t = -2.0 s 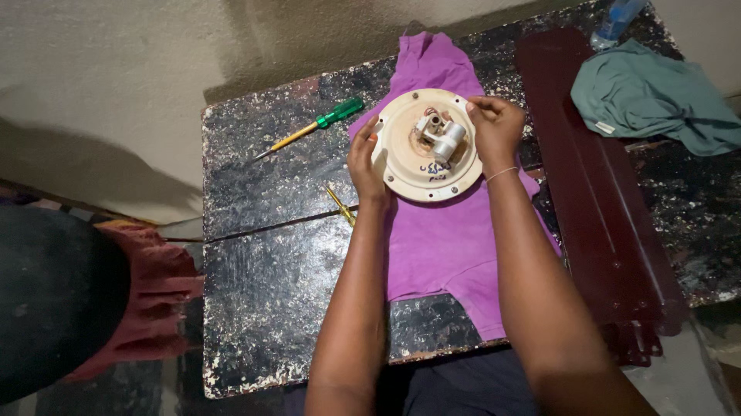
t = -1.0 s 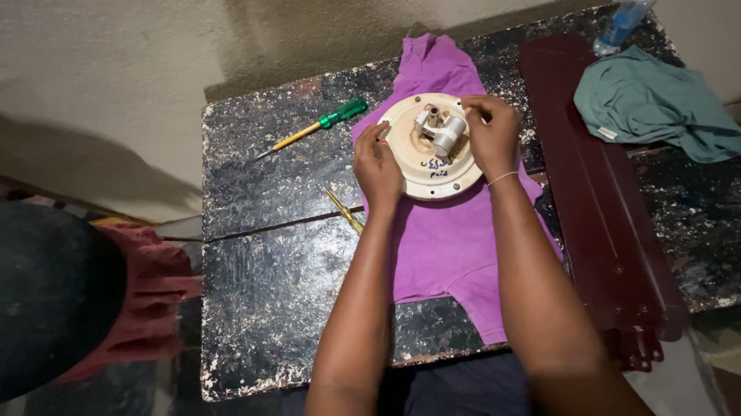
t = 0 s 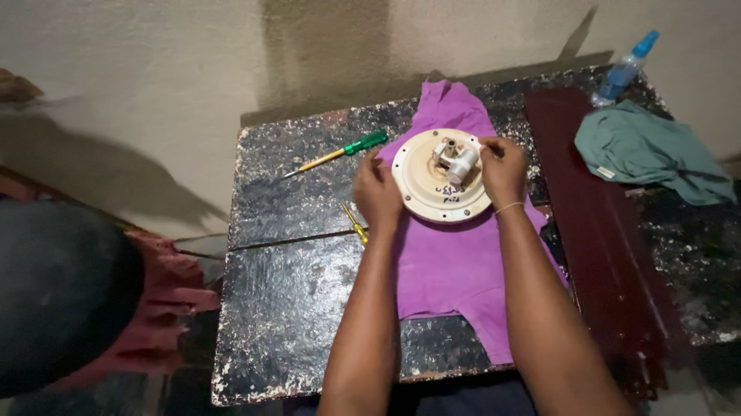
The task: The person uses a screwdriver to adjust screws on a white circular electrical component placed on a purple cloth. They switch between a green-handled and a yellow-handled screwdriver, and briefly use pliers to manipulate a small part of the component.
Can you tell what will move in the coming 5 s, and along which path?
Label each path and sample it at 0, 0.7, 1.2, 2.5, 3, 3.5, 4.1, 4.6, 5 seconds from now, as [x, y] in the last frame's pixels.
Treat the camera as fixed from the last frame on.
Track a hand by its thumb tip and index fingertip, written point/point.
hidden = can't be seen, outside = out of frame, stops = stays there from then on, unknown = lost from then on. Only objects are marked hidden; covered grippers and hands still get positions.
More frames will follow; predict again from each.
green-handled screwdriver: [336, 155] [338, 156] [344, 140] [602, 197] [557, 190] [544, 190] [543, 187] [533, 186] [530, 181]
left hand: [383, 169]/[378, 157] [338, 177]/[316, 161] [333, 164]/[331, 160] [409, 164]/[399, 144] [404, 166]/[402, 155] stops
right hand: [484, 149]/[482, 141] [487, 149]/[483, 141] [487, 150]/[485, 143] [551, 194]/[551, 184] [519, 196]/[535, 168] [510, 197]/[525, 167] [487, 199]/[517, 168] [483, 200]/[500, 173] [490, 201]/[508, 165]

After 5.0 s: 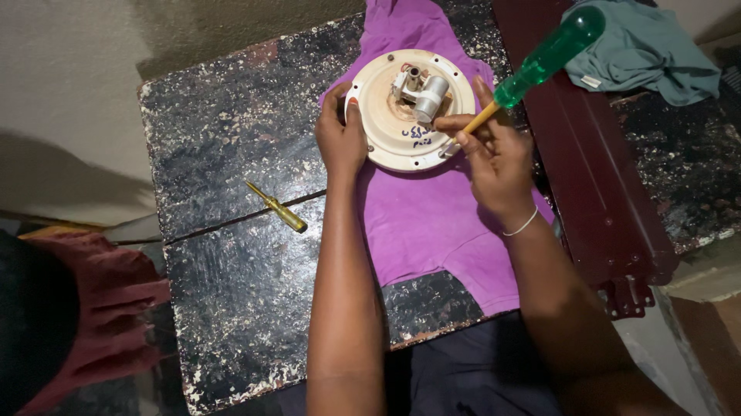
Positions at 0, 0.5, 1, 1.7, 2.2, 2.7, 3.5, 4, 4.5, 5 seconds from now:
green-handled screwdriver: [502, 99] [501, 93] [486, 103] [470, 85] [483, 83] [478, 90] [494, 97] [490, 70] [485, 89] [493, 94]
right hand: [460, 132]/[477, 83] [456, 130]/[476, 86] [458, 133]/[460, 99] [456, 123]/[445, 108] [452, 123]/[452, 110] [441, 128]/[453, 110] [447, 126]/[461, 112] [460, 119]/[458, 86] [451, 127]/[460, 115] [446, 128]/[459, 113]

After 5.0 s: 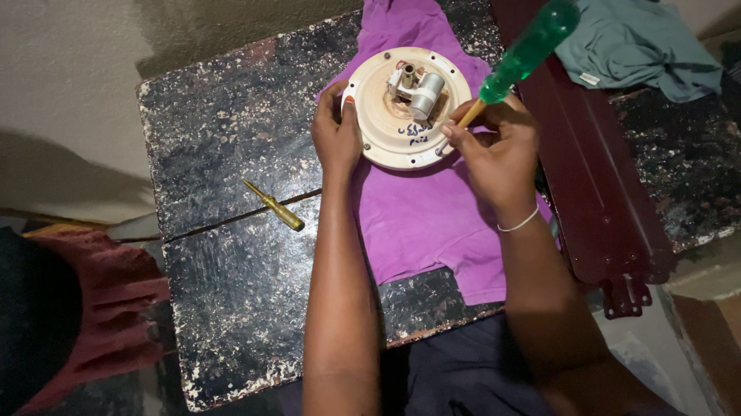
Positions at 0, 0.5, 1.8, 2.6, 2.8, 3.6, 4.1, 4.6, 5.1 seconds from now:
right hand: [443, 128]/[455, 113] [453, 125]/[458, 96] [454, 127]/[465, 105] [455, 126]/[468, 102] [459, 130]/[459, 112] [458, 123]/[462, 96] [452, 129]/[462, 102] [453, 130]/[467, 108] [457, 128]/[460, 107]

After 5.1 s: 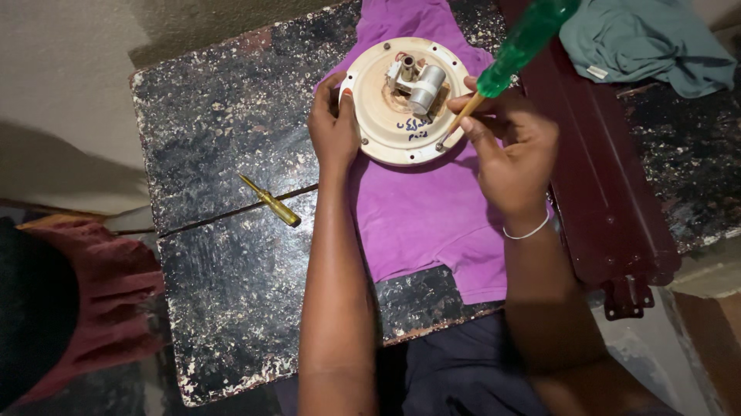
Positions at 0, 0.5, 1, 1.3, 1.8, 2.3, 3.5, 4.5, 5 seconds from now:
green-handled screwdriver: [490, 84] [499, 108] [464, 125] [434, 152] [439, 222] [452, 226] stops
small metal screw: [440, 147] [431, 148] [429, 188] [429, 188] [429, 188] [429, 188] [567, 184] outside hidden
stack of maroon fan blades: [581, 140] [581, 140] [581, 140] [581, 140] [581, 140] [581, 140] [581, 140] [581, 140] [599, 129]
left hand: [346, 91]/[342, 74] [346, 91]/[343, 75] [347, 91]/[343, 76] [348, 91]/[345, 75] [347, 92]/[342, 75] [346, 92]/[341, 75] [350, 81]/[347, 64] [355, 99]/[354, 86] [582, 219]/[576, 211]
right hand: [461, 120]/[465, 98] [453, 120]/[472, 100] [445, 127]/[464, 142] [419, 169]/[447, 175] [444, 246]/[444, 229] [438, 198]/[438, 185] [557, 189]/[563, 175] [733, 176]/outside [599, 235]/[696, 184]

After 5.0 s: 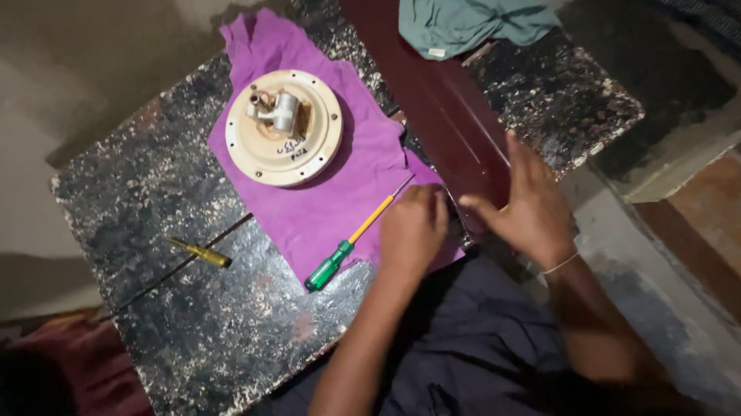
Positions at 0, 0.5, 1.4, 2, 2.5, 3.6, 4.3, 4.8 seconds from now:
orange and grey pliers: hidden hidden [415, 233] [156, 247] [305, 186] [418, 4] [166, 151] [183, 161]
stack of maroon fan blades: [446, 110] [453, 117] [467, 104] [442, 105] [412, 104] stops
left hand: [442, 194]/[437, 188] [454, 208]/[439, 182] [409, 252]/[413, 263] [174, 290]/[182, 291] [301, 276]/[309, 270] [215, 181]/[220, 179] [205, 178]/[200, 177] [224, 163]/[194, 146]
right hand: [464, 201]/[518, 133] [516, 155]/[514, 127] [540, 135]/[533, 121] [503, 148]/[518, 138] [315, 201]/[297, 171] [432, 8]/outside [160, 146]/[154, 147] [185, 165]/[177, 163]

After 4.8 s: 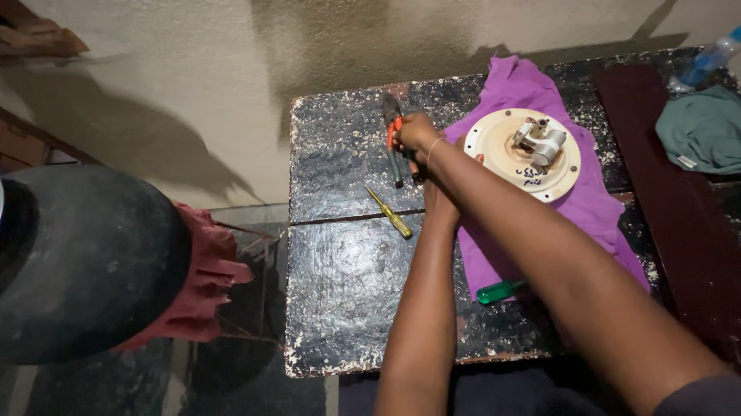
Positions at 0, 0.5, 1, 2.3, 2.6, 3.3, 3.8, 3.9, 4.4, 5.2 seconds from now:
green-handled screwdriver: [507, 289] [507, 289] [507, 289] [507, 289] [507, 289] [507, 289] [507, 289] [507, 289] [525, 274] [681, 167]
left hand: [481, 159]/[459, 132] [478, 158]/[457, 135] [463, 153]/[457, 140] [470, 159]/[460, 142] [472, 159]/[460, 142] [474, 156]/[452, 140] [462, 160]/[448, 150] [458, 161]/[447, 150] [456, 166]/[449, 152] [517, 194]/[482, 130]
right hand: [395, 137]/[390, 132] [397, 137]/[396, 127] [446, 163]/[437, 135] unknown

